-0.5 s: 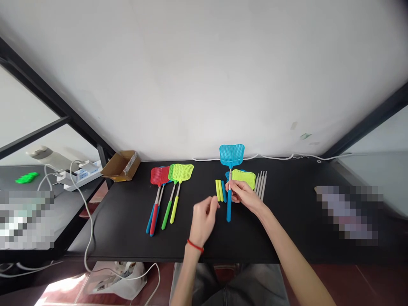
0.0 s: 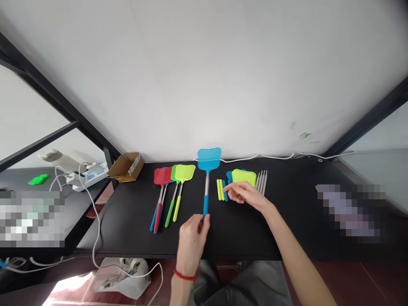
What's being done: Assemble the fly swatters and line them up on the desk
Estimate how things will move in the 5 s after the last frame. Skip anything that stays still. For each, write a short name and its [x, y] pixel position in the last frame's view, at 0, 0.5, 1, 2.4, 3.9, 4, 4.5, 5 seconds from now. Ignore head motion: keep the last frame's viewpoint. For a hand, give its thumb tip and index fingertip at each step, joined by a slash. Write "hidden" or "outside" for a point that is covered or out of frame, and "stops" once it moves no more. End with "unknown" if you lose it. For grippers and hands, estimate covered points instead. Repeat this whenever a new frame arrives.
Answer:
blue fly swatter: [207, 180] [182, 189] stops
telescopic metal rod: [265, 184] [265, 184] [265, 184] [271, 188] [241, 171] [240, 171] [240, 171] [235, 175]
left hand: [208, 217]/[205, 230] [183, 215]/[179, 231] [181, 215]/[176, 229] [218, 186]/[216, 187] [217, 183]/[220, 183] [217, 183]/[220, 183] [218, 184]/[221, 183] [220, 183]/[221, 187]
right hand: [231, 184]/[225, 193] [233, 183]/[227, 190] [267, 168]/[264, 173] [268, 180]/[269, 181] [247, 166]/[242, 170] [247, 166]/[242, 170] [246, 167]/[241, 171] [234, 173]/[231, 177]

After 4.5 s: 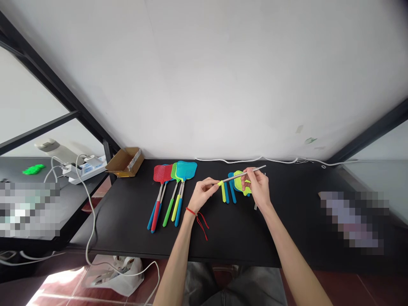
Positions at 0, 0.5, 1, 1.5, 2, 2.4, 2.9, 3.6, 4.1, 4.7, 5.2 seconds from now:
telescopic metal rod: [244, 173] [238, 177] [238, 178] [238, 180] [246, 176] [270, 172] [260, 178] [256, 178] [258, 177] [255, 172] [231, 177]
yellow-green handle grip: [217, 184] [220, 186] [221, 188] [221, 189] [235, 192] [271, 192] hidden hidden hidden [259, 196] hidden
yellow-green swatter head: [241, 181] [241, 181] [241, 181] [241, 181] [241, 181] [241, 181] [244, 181] [242, 183] [244, 183] [217, 169] [198, 164]
left hand: [219, 185]/[222, 185] [222, 185]/[222, 189] [223, 185]/[222, 190] [223, 185]/[222, 190] [219, 180]/[225, 182] [215, 179]/[218, 180] [217, 181]/[219, 181] [239, 184]/[231, 185] [237, 183]/[229, 184] [210, 170]/[211, 173] [201, 171]/[198, 166]
right hand: [250, 169]/[245, 173] [237, 175]/[233, 178] [235, 178]/[232, 181] [231, 181]/[229, 183] [246, 171]/[243, 179] [267, 168]/[266, 176] [249, 185]/[256, 187] [247, 184]/[252, 188] [249, 181]/[259, 189] [248, 174]/[249, 176] [235, 180]/[232, 187]

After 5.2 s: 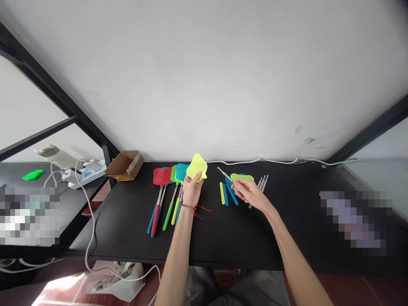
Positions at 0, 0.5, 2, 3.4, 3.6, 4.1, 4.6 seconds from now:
telescopic metal rod: [231, 179] [223, 187] [225, 188] [223, 189] [223, 190] [219, 193] [222, 197]
yellow-green handle grip: hidden hidden hidden hidden hidden [247, 216] [259, 225]
yellow-green swatter head: [197, 167] [197, 168] [198, 166] [198, 168] [197, 167] [182, 164] [177, 164]
left hand: [200, 173]/[197, 168] [202, 174]/[198, 167] [210, 177]/[211, 180] [213, 179]/[215, 180] [212, 178]/[213, 179] [198, 173]/[199, 176] [192, 172]/[193, 175]
right hand: [235, 182]/[231, 189] [228, 189]/[230, 200] [227, 188]/[230, 199] [222, 189]/[226, 199] [221, 189]/[226, 199] [226, 196]/[232, 207] [237, 206]/[246, 218]

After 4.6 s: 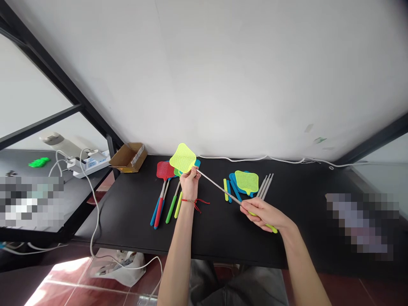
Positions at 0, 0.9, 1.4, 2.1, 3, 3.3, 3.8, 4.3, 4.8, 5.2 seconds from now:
telescopic metal rod: [226, 193] [229, 194] [230, 192] [238, 197] [246, 186] [245, 186] [193, 186] [185, 187] [190, 187] [194, 188]
yellow-green handle grip: [264, 223] [272, 223] [263, 221] [253, 221] [248, 213] [240, 212] [190, 207] [186, 206] [188, 206] [191, 207]
yellow-green swatter head: [183, 158] [178, 158] [192, 158] [218, 165] [243, 155] [251, 158] [197, 163] [184, 168] [193, 167] [199, 167]
left hand: [197, 166]/[197, 170] [187, 165]/[190, 166] [204, 166]/[204, 173] [228, 176]/[226, 183] [233, 207]/[232, 218] [245, 221]/[235, 234] [195, 213]/[192, 230] [190, 211]/[188, 225] [189, 212]/[185, 216] [192, 211]/[185, 214]
right hand: [242, 203]/[250, 215] [249, 205]/[255, 218] [242, 199]/[246, 213] [236, 191]/[238, 204] [247, 186]/[242, 197] [245, 188]/[239, 197] [248, 187]/[238, 195] [247, 188]/[240, 196] [271, 181]/[264, 186] [266, 187]/[268, 190]

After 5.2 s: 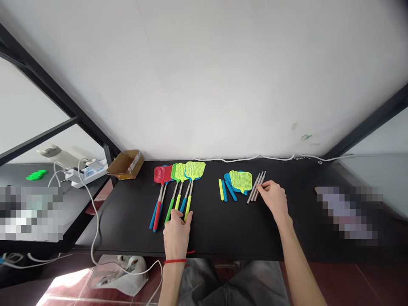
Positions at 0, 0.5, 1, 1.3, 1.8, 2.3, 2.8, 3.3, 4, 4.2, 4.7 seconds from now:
yellow-green swatter head: [194, 170] [203, 171] stops
telescopic metal rod: [260, 186] [261, 188] [270, 184] [258, 164] [250, 166] [244, 172] [246, 167] [247, 168] [240, 170] stops
yellow-green handle grip: [221, 190] [221, 190] [221, 190] [221, 190] [222, 190] [217, 183] [218, 179] [218, 179] [222, 181] stops
left hand: [189, 213]/[182, 216] [188, 213]/[185, 220] [209, 197]/[208, 202] [222, 186]/[218, 186] [224, 188]/[218, 184] [219, 185]/[217, 189] [218, 179]/[222, 183] [218, 178]/[221, 182] [224, 180]/[225, 184] stops
right hand: [259, 184]/[261, 188] [260, 187]/[263, 188] [266, 184]/[269, 184] [253, 168]/[257, 165] [248, 165]/[249, 164] [243, 170]/[242, 171] [248, 165]/[244, 169] [248, 165]/[244, 169] [237, 171]/[235, 171] [241, 169]/[237, 173] [237, 172]/[235, 176]

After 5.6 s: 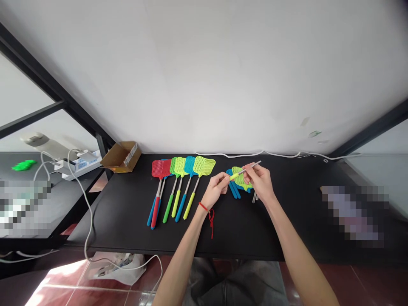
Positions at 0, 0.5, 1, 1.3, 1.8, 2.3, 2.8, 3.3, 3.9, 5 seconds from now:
telescopic metal rod: [245, 169] [244, 170] [270, 159] [263, 163] [264, 162] [263, 163] [232, 175] [232, 176] [231, 180] [229, 180]
yellow-green handle grip: [230, 178] [229, 178] [267, 178] [266, 181] [266, 181] [266, 181] hidden hidden hidden [243, 197]
yellow-green swatter head: [241, 178] [241, 178] [241, 178] [243, 177] [242, 175] [237, 164] [206, 161] [205, 160] [204, 158] [205, 156]
left hand: [230, 177]/[229, 183] [231, 177]/[229, 183] [236, 168]/[232, 168] [240, 173]/[232, 168] [238, 174]/[230, 167] [232, 160]/[227, 160] [203, 161]/[202, 160] [206, 164]/[203, 160] [214, 168]/[214, 171] [215, 169]/[216, 172]
right hand: [246, 166]/[243, 169] [243, 167]/[239, 170] [270, 157]/[265, 167] [263, 159]/[260, 169] [262, 159]/[261, 169] [263, 160]/[257, 167] [234, 177]/[230, 185] [234, 178]/[231, 187] [231, 179]/[233, 189] [228, 179]/[229, 189]

